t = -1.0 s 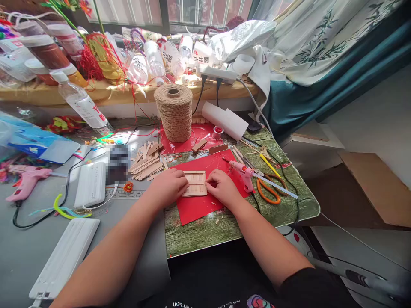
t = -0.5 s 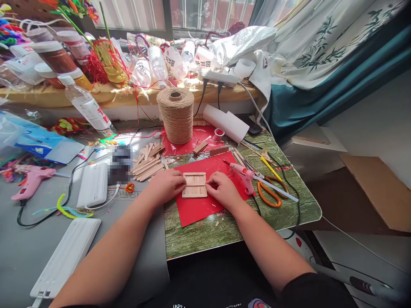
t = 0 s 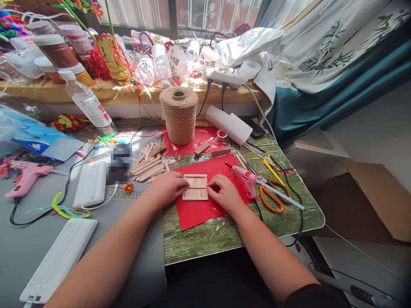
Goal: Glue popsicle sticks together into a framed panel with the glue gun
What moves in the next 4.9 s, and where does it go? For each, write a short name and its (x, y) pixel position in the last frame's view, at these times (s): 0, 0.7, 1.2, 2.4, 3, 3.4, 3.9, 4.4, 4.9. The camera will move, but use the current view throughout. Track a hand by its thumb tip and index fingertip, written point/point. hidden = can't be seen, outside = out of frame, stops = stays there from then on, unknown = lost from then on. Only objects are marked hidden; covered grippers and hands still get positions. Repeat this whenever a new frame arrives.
pink hot glue gun: (245, 177) (245, 177) (250, 179) (229, 190) (232, 190) stops
wooden popsicle stick: (196, 187) (196, 186) (196, 187) (196, 187) (195, 187) (196, 187) (196, 187) (187, 176) (184, 182)
right hand: (209, 187)/(209, 189) (242, 205)/(240, 201) (243, 184)/(246, 178) (221, 196)/(218, 186) (222, 196)/(219, 186) stops

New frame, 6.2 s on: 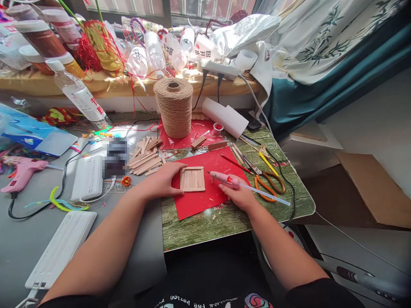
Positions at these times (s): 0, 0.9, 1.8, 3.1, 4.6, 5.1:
right hand: (219, 186)/(215, 176) (219, 186)/(219, 184) (218, 186)/(213, 174) (220, 185)/(219, 184) (219, 185)/(215, 176) (219, 185)/(217, 179)

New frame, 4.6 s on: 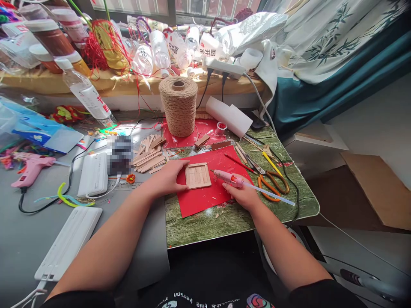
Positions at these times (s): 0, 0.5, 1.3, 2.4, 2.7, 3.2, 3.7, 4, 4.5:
pink hot glue gun: (232, 179) (232, 179) (232, 175) (206, 166) (204, 166) (204, 167) stops
left hand: (188, 188)/(191, 163) (192, 186)/(192, 161) (192, 186)/(191, 161) (187, 185)/(186, 156) (185, 184)/(185, 157) (183, 184)/(184, 157) (183, 186)/(185, 160) stops
right hand: (223, 184)/(219, 175) (223, 183)/(220, 178) (223, 181)/(218, 170) (198, 172)/(193, 166) (196, 173)/(193, 170) (199, 173)/(194, 172) (199, 175)/(193, 174) (199, 175)/(194, 175) (199, 176)/(191, 172)

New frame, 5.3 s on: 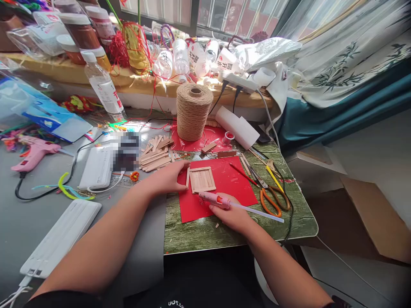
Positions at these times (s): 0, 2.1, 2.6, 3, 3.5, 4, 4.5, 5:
pink hot glue gun: (217, 200) (215, 202) (216, 204) (223, 203) (237, 188) (237, 189) (237, 189) (240, 187)
wooden popsicle stick: (187, 177) (188, 178) (188, 178) (188, 178) (193, 180) stops
left hand: (186, 188)/(193, 165) (187, 188)/(194, 165) (187, 189)/(194, 166) (188, 188)/(193, 164) (196, 194)/(201, 168) stops
right hand: (209, 206)/(203, 196) (210, 208)/(203, 200) (210, 209)/(206, 207) (215, 207)/(213, 203) (228, 192)/(226, 195) (228, 192)/(225, 193) (228, 193)/(223, 188) (232, 189)/(231, 187)

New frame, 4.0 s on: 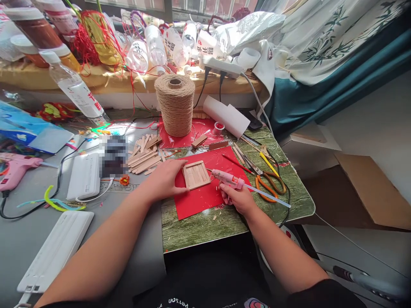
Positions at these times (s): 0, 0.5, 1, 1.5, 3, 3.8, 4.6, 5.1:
pink hot glue gun: (229, 180) (229, 180) (233, 177) hidden (235, 170) stops
left hand: (188, 189)/(189, 163) (187, 190)/(188, 163) (188, 190)/(189, 163) (188, 189)/(189, 161) (189, 188)/(191, 162) (179, 170)/(183, 169) (187, 184)/(190, 177) (188, 185)/(190, 177)
right hand: (220, 184)/(219, 185) (220, 185)/(216, 180) (224, 180)/(223, 178) unknown

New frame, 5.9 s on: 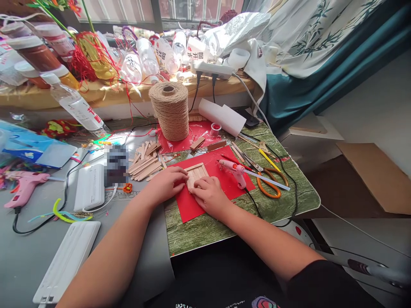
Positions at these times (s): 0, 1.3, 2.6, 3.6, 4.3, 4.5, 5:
wooden popsicle stick: hidden hidden (176, 174) (198, 193) (202, 182) stops
left hand: (185, 184)/(190, 182) (152, 159)/(153, 161) (181, 167)/(178, 168) (202, 185)/(200, 185) (186, 173)/(187, 165) stops
right hand: (194, 193)/(190, 193) (201, 195)/(195, 194) (214, 199)/(207, 194) (198, 204)/(201, 179) (197, 191)/(203, 170) (198, 192)/(203, 169) (201, 188)/(201, 172)

